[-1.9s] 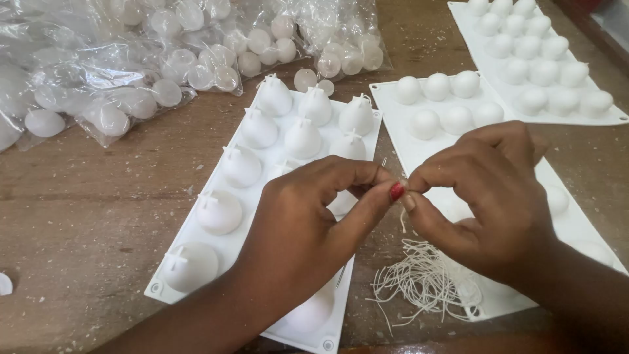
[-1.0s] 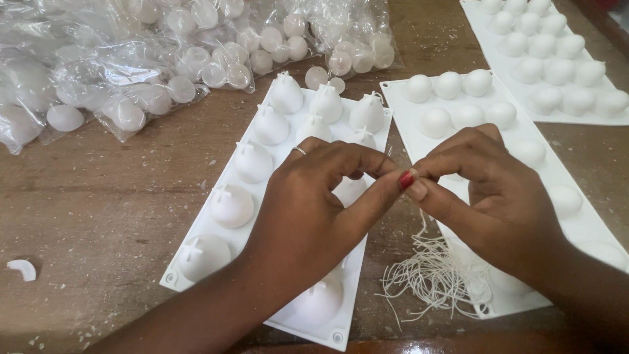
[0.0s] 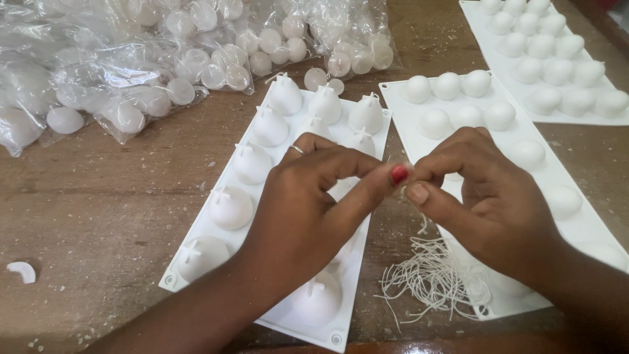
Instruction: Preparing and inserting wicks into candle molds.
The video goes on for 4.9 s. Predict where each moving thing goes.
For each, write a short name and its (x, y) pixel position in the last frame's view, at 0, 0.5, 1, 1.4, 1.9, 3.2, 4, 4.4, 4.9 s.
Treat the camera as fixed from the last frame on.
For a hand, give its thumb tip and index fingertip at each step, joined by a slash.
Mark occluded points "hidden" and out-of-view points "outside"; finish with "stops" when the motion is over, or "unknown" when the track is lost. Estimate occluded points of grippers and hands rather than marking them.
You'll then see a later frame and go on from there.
long metal needle: (383, 169) (393, 191) (405, 198) (405, 203) (400, 198) (396, 166) (396, 167) (392, 177) (395, 162)
short white wick string: (421, 208) (444, 201) (435, 185) (433, 189) (431, 190) (406, 201) (409, 205) (411, 210) (425, 201)
left hand: (395, 186)/(388, 181) (384, 188)/(379, 166) (396, 200)/(389, 175) (398, 203)/(394, 180) (396, 201)/(401, 189) (404, 189)/(404, 172) (400, 192)/(396, 175) (405, 196)/(410, 166) (394, 194)/(408, 171)
right hand: (418, 199)/(415, 184) (443, 179)/(452, 174) (439, 188)/(454, 183) (442, 196)/(455, 187) (439, 193)/(450, 187) (420, 204)/(416, 172) (416, 200)/(427, 185) (419, 197)/(428, 184) (432, 186)/(446, 176)

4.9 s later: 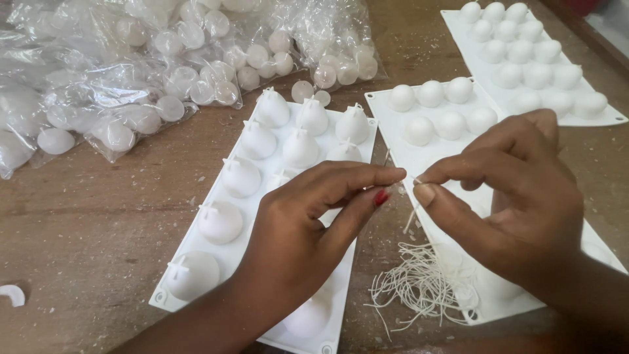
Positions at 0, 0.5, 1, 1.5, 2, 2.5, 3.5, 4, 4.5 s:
long metal needle: (381, 169) (394, 203) (400, 200) (401, 201) (401, 201) (399, 202) (401, 200) (402, 195) (388, 216)
short white wick string: (414, 206) (426, 216) (426, 219) (426, 221) (427, 222) (425, 223) (421, 217) (417, 214) (411, 214)
left hand: (382, 202)/(395, 177) (388, 204)/(376, 180) (393, 211)/(379, 186) (393, 213)/(379, 187) (394, 212)/(380, 190) (392, 213)/(381, 189) (394, 213)/(380, 191) (395, 207)/(378, 161) (388, 200)/(400, 178)
right hand: (421, 192)/(434, 181) (433, 197)/(448, 195) (426, 204)/(445, 203) (428, 205)/(443, 202) (428, 207)/(445, 203) (424, 208)/(443, 207) (425, 196)/(441, 195) (414, 196)/(426, 186) (410, 214)/(415, 202)

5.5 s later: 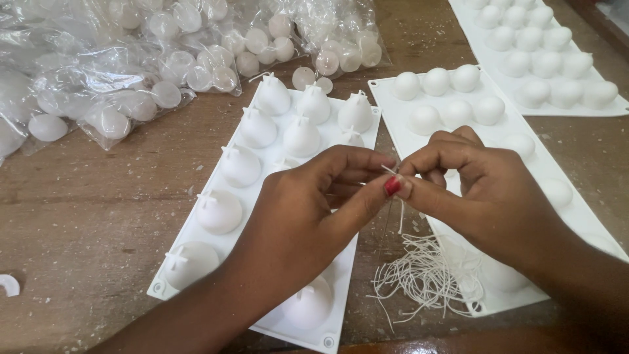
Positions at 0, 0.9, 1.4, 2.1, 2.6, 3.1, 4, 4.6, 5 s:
white silicone mold with pointed cavities: (282, 201) (282, 201) (282, 201) (295, 206) (287, 210) (274, 212) (277, 210) (272, 219) (275, 223)
long metal needle: (389, 208) (395, 214) (387, 236) (473, 141) (449, 134) (312, 136) (320, 151) stops
short white wick string: (402, 199) (407, 186) (392, 173) (417, 189) (434, 194) (358, 190) (367, 204) stops
left hand: (384, 192)/(381, 169) (395, 211)/(389, 211) (382, 189)/(383, 210) (264, 129)/(248, 151) (259, 131)/(249, 117) (273, 134)/(261, 121) (268, 126)/(274, 114) (301, 139)/(271, 116) (312, 142)/(288, 107)
right hand: (400, 197)/(399, 190) (411, 176)/(405, 183) (398, 248)/(391, 239) (481, 150)/(473, 135) (466, 117)/(458, 97) (320, 148)/(318, 145) (323, 158)/(324, 159) stops

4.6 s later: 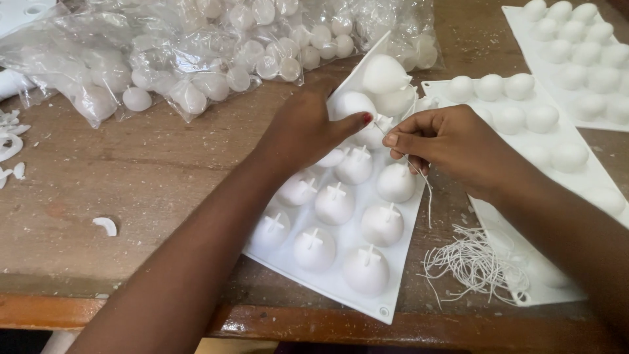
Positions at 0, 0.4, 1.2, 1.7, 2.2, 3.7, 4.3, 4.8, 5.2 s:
white silicone mold with pointed cavities: (337, 192) (344, 193) (356, 184) (374, 180) (379, 176) (423, 190) (432, 189) (426, 186) (383, 177)
long metal needle: (384, 134) (386, 132) (384, 127) (411, 152) (401, 144) (452, 122) (508, 48) outside hidden
short white wick string: (428, 187) (429, 189) (409, 173) (423, 182) (406, 174) hidden (460, 124) (470, 115) hidden
left hand: (370, 121)/(340, 101) (383, 124)/(361, 92) (375, 130)/(390, 86) (383, 128)/(394, 101) (379, 118)/(395, 93) (421, 169)/(474, 150) (427, 171)/(483, 152) (437, 151)/(457, 129) (392, 119)/(384, 123)
right hand: (392, 141)/(390, 147) (391, 140)/(389, 145) (393, 136)/(388, 133) (407, 132)/(437, 120) (401, 139)/(425, 127) (455, 124)/(456, 110) (525, 26)/(519, 23) outside outside

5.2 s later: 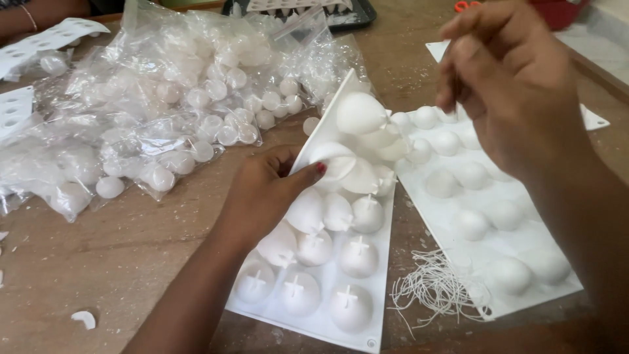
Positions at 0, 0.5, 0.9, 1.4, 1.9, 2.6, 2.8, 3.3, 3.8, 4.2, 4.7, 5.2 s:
white silicone mold with pointed cavities: (322, 221) (317, 225) (316, 224) (316, 223) (317, 224) (311, 218) (309, 225) stops
long metal needle: hidden hidden hidden hidden hidden hidden (417, 114) (394, 163) (398, 207) (395, 205) hidden hidden
left hand: (320, 169)/(317, 171) (319, 164)/(323, 173) (313, 156)/(305, 158) (308, 152)/(317, 155) (307, 153)/(307, 154) (269, 144)/(281, 162) (246, 158)/(241, 157) (379, 192)/(391, 181) (400, 216)/(396, 197) (388, 217)/(392, 201) (369, 195)/(364, 183) (217, 111)/(221, 106)
right hand: (466, 44)/(457, 42) (349, 187)/(348, 167) (347, 182)/(347, 159) (350, 176)/(353, 148) (354, 174)/(356, 151) (424, 102)/(395, 108) (426, 71)/(385, 82) (399, 96)/(338, 115) (425, 211)/(408, 198) (437, 253)/(421, 244) (427, 244)/(424, 238) (438, 238)/(433, 236)

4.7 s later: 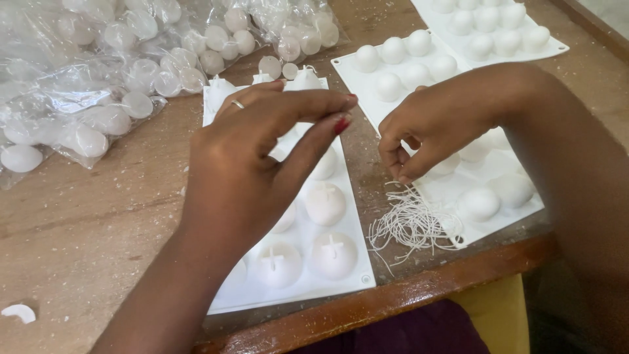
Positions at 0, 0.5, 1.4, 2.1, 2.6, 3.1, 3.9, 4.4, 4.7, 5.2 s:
long metal needle: hidden hidden hidden (328, 152) (334, 156) (326, 152) (319, 177) (261, 126) (326, 132) (349, 155)
short white wick string: (401, 184) (411, 179) (385, 198) (382, 127) (377, 128) (368, 145) (371, 176) (373, 138) (381, 130) (377, 146)
left hand: (351, 125)/(345, 111) (138, 22)/(144, 15) (348, 177)/(346, 169) (334, 148)/(338, 129) (362, 152)/(351, 134) (344, 140)/(337, 126) (338, 150)/(334, 135) (259, 148)/(259, 141) (344, 151)/(343, 118) (361, 159)/(361, 132)
right hand: (408, 182)/(403, 177) (419, 175)/(413, 173) (398, 203)/(383, 197) (397, 136)/(389, 136) (390, 140)/(381, 137) (390, 160)/(380, 152) (375, 168)/(357, 151) (375, 140)/(369, 135) (384, 131)/(381, 128) (387, 147)/(386, 140)

